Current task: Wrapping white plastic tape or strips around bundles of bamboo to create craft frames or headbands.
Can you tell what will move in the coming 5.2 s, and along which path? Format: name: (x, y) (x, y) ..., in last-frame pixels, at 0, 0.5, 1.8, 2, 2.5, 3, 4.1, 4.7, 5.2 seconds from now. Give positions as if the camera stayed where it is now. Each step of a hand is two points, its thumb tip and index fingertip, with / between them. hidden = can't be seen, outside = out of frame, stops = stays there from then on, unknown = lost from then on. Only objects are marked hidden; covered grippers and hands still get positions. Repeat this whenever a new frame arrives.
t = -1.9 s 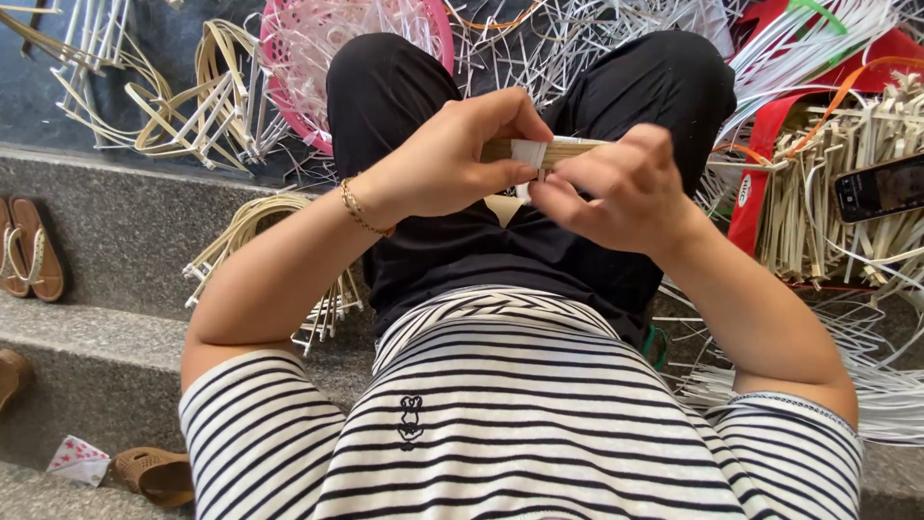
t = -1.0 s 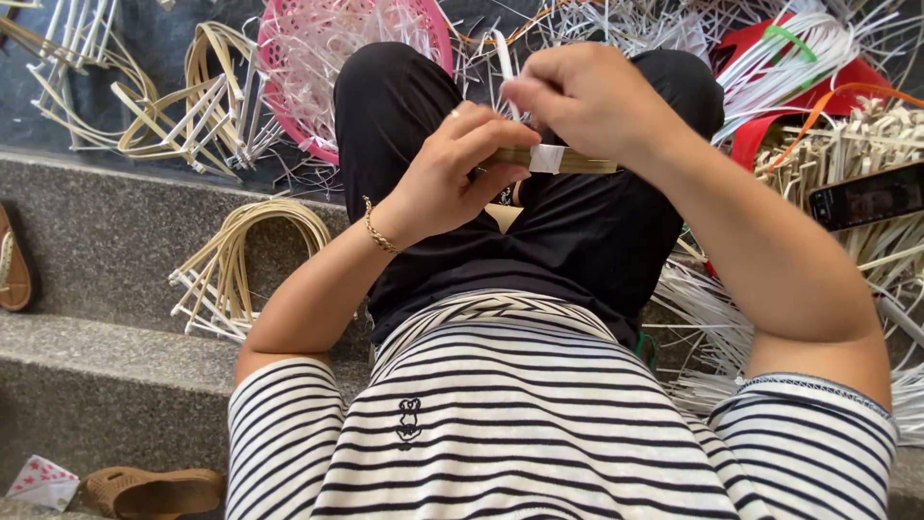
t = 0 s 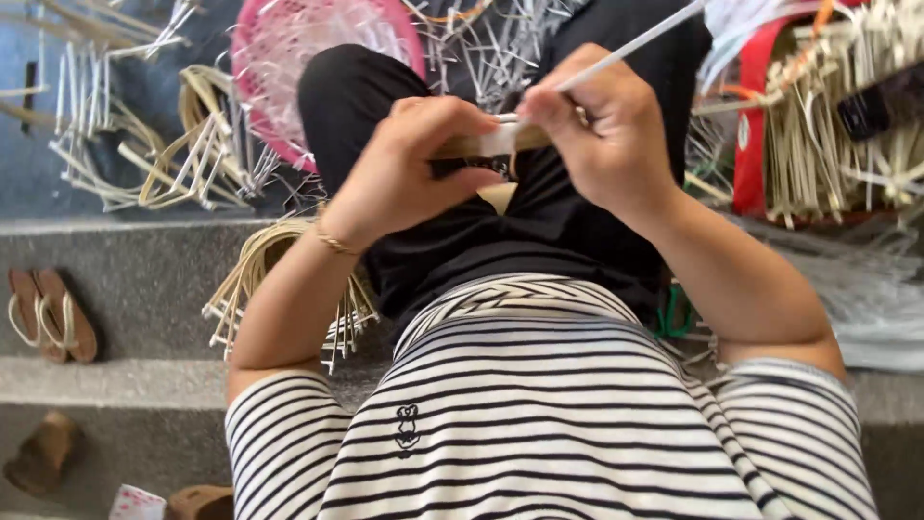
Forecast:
bent bamboo frame with white-wrapped crossbars: (491, 142) (529, 145) (521, 135) (519, 133) (490, 138) (482, 142) (483, 145) (485, 144) (489, 136)
white plastic wrapping strip: (592, 69) (520, 125) (514, 94) (585, 88) (561, 81) (534, 69) (537, 64) (539, 61) (526, 56)
left hand: (491, 170)/(487, 126) (509, 172)/(513, 124) (520, 157)/(499, 126) (519, 154)/(500, 122) (522, 159)/(487, 111) (527, 152)/(479, 113) (527, 155)/(480, 112) (521, 150)/(478, 103) (515, 143)/(477, 94)
right hand: (526, 102)/(531, 116) (515, 110)/(520, 124) (498, 78)/(507, 85) (525, 48)/(510, 53) (513, 82)/(505, 80) (499, 102)/(496, 71) (503, 121)/(495, 105) (514, 115)/(500, 97) (505, 111)/(498, 92)

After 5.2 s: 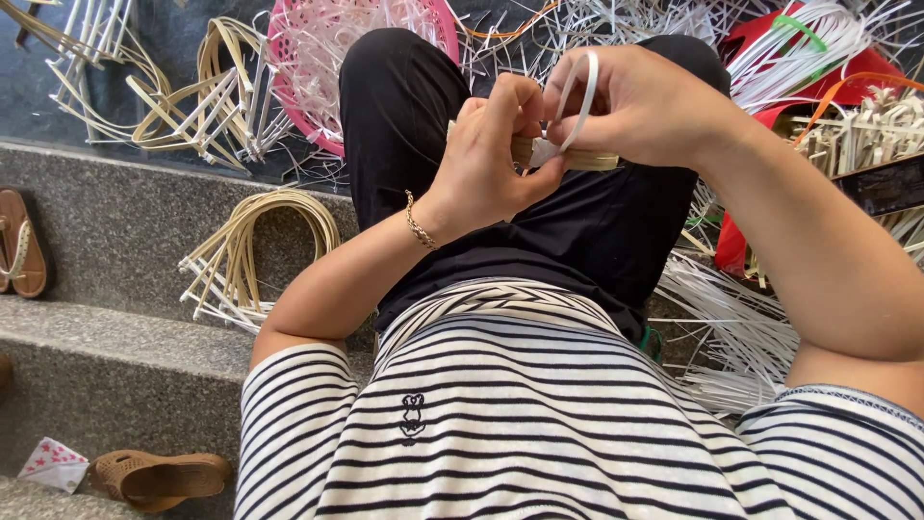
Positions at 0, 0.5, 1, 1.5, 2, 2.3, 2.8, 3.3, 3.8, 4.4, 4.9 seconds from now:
bent bamboo frame with white-wrapped crossbars: (537, 150) (566, 127) (564, 124) (560, 127) (558, 127) (559, 131) (562, 104) (556, 104) (584, 97) (546, 127) (637, 77)
white plastic wrapping strip: (591, 84) (567, 45) (572, 40) (567, 45) (555, 48) (558, 48) (561, 31) (567, 39) (591, 219) (617, 88) (716, 213)
left hand: (558, 163)/(538, 108) (561, 113)/(537, 71) (560, 109)/(531, 66) (557, 119)/(528, 66) (553, 116)/(527, 70) (555, 117)/(529, 71) (563, 66)/(540, 32) (565, 52)/(565, 50) (571, 59)/(550, 15) (570, 98)/(568, 54) (568, 127)/(569, 72)
right hand: (558, 130)/(554, 111) (555, 97)/(547, 84) (556, 83)/(558, 57) (555, 104)/(552, 82) (550, 103)/(546, 91) (553, 103)/(549, 85) (573, 83)/(588, 66) (576, 64)/(590, 63) (638, 320)/(630, 323) (556, 147)/(562, 144) (651, 129)/(660, 100)

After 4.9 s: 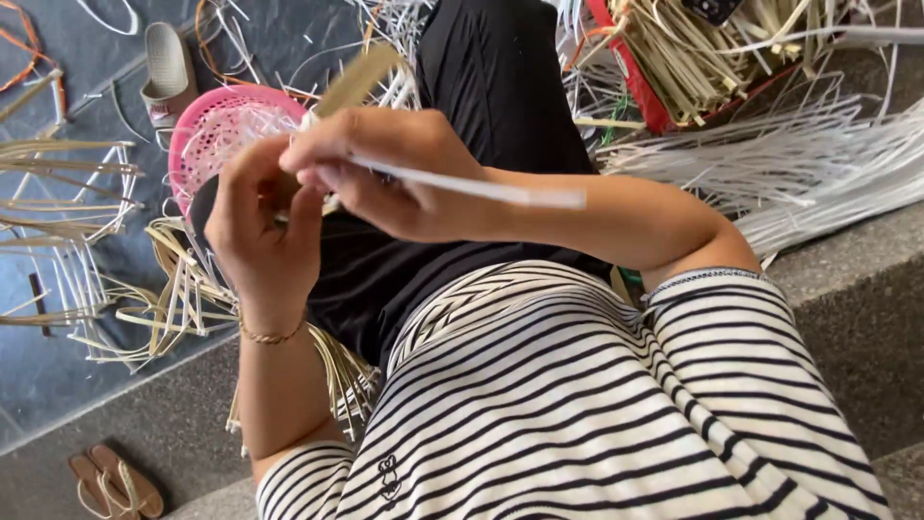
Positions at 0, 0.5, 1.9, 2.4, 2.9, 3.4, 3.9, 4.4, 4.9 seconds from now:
bent bamboo frame with white-wrapped crossbars: (335, 104) (346, 229) (377, 204) (353, 242) (395, 253) (402, 243) (360, 187) (364, 194) (404, 209)
white plastic wrapping strip: (440, 181) (391, 152) (348, 178) (372, 151) (351, 155) (372, 187) (363, 190) (374, 180) (357, 176)
left hand: (323, 181)/(275, 150) (330, 237)/(308, 212) (343, 203)/(347, 196) (359, 197)/(367, 194) (372, 198)/(382, 191) (379, 195)/(389, 187) (377, 189)/(384, 183) (370, 187)/(376, 183) (372, 188)/(378, 188)
right hand: (318, 172)/(291, 154) (329, 215)/(318, 209) (347, 188)/(346, 174) (408, 146)/(408, 155) (391, 185)/(381, 182) (406, 204)/(403, 195) (385, 198)/(381, 189) (393, 192)/(392, 178) (386, 187)/(389, 177)

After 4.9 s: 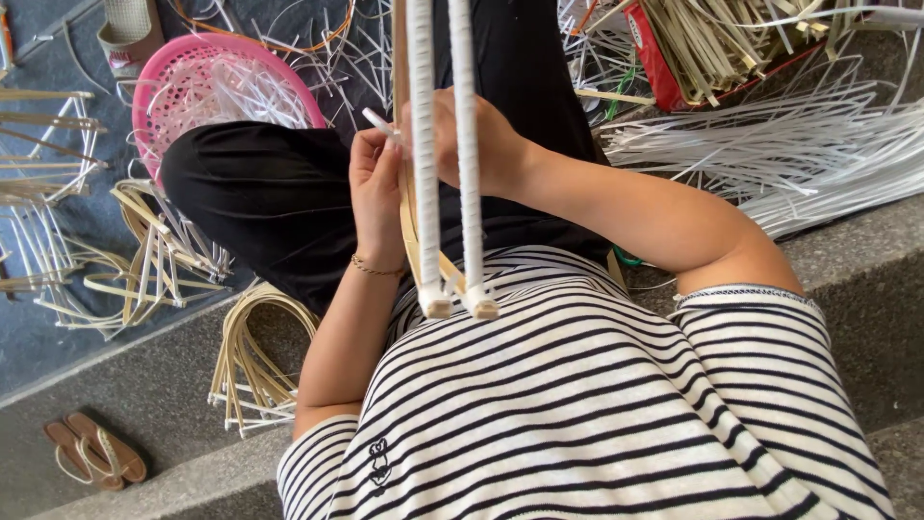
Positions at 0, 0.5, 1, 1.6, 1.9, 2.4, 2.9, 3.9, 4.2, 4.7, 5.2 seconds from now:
bent bamboo frame with white-wrapped crossbars: (426, 166) (509, 189) (511, 193) (512, 177) (487, 177) (446, 144) (430, 114) (523, 154) (531, 153) (477, 113) (470, 124)
white plastic wrapping strip: (380, 124) (427, 128) (435, 124) (412, 133) (406, 132) (394, 124) (398, 118) (437, 125) (441, 99) (433, 123) (440, 117)
left hand: (393, 139)/(400, 139) (402, 146)/(410, 139) (408, 148)/(411, 138) (407, 138)/(412, 133) (403, 131)/(411, 133) (408, 128)/(416, 131) (413, 131)/(415, 133) (434, 120)/(440, 120) stops
right hand: (410, 140)/(414, 129) (421, 153)/(427, 147) (419, 143)/(425, 133) (419, 142)/(416, 124) (421, 141)/(417, 124) (419, 146)/(422, 133) (426, 132)/(428, 113) (437, 117)/(439, 112) (441, 115)/(447, 111) (459, 136)/(451, 126) (446, 115)/(439, 97)

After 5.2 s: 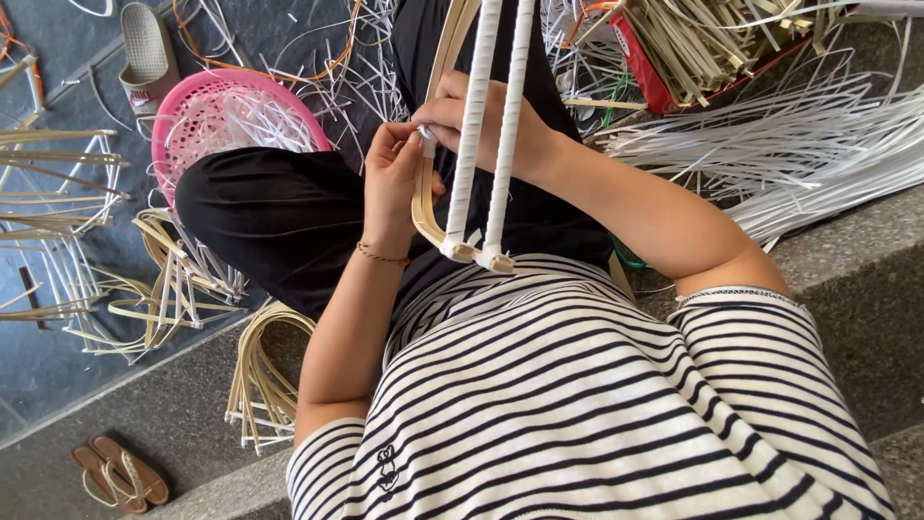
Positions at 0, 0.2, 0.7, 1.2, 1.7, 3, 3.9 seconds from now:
bent bamboo frame with white-wrapped crossbars: (455, 137) (457, 148) (461, 170) (447, 175) (377, 219) (378, 183) (374, 166)
white plastic wrapping strip: (424, 131) (429, 128) (432, 120) (431, 115) (457, 113) (507, 84) (552, 78)
green-handled scissors: (628, 257) (628, 257) (628, 257) (628, 257) hidden (649, 220) (645, 182)
left hand: (416, 132)/(422, 132) (419, 134)/(425, 133) (431, 135)/(435, 134) (428, 136)/(433, 135) (405, 148)/(442, 146) (445, 138)/(463, 107) (421, 153)/(418, 118)
right hand: (428, 129)/(420, 113) (428, 117)/(430, 108) (434, 100)/(436, 100) (450, 103)/(473, 99) (454, 115)/(447, 97) (654, 236)/(659, 182) (615, 208)/(641, 175)

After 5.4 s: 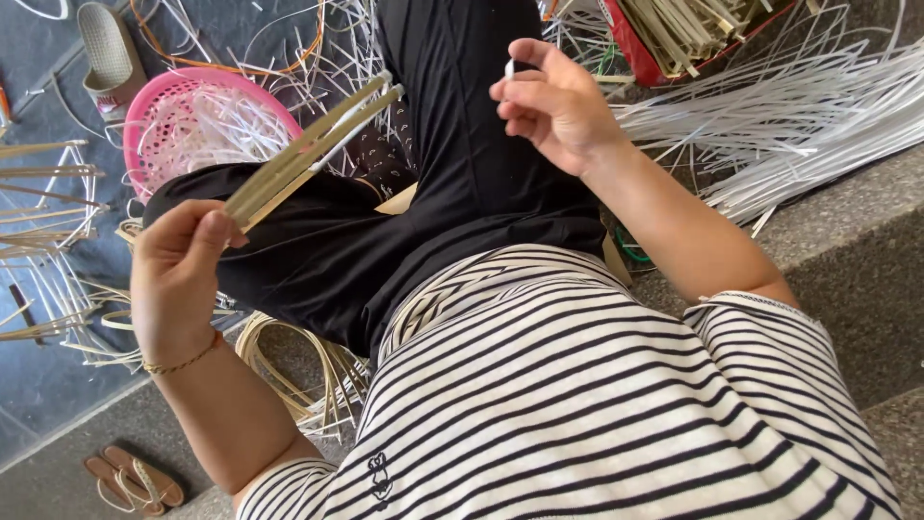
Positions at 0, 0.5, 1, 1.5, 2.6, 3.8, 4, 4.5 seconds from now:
bent bamboo frame with white-wrapped crossbars: (306, 156) (300, 176) (286, 211) (274, 224) (302, 234) (284, 209) (263, 229) (267, 224)
long white plastic strip: (510, 69) (463, 155) (409, 254) (428, 339) (259, 199) (288, 228) (263, 249) (258, 241)
left hand: (215, 209)/(232, 213) (223, 213)/(239, 227) (289, 248)/(259, 230) (274, 246)/(247, 220) (298, 265)/(268, 243) (256, 240)/(264, 226) (269, 255)/(261, 229) (272, 242)/(260, 225)
right hand: (518, 79)/(525, 44) (405, 28)/(399, 44) (312, 244)/(309, 256) (294, 228)/(287, 244) (305, 214)/(325, 214) (280, 213)/(266, 211) (283, 249)/(269, 272) (285, 259)/(280, 261)

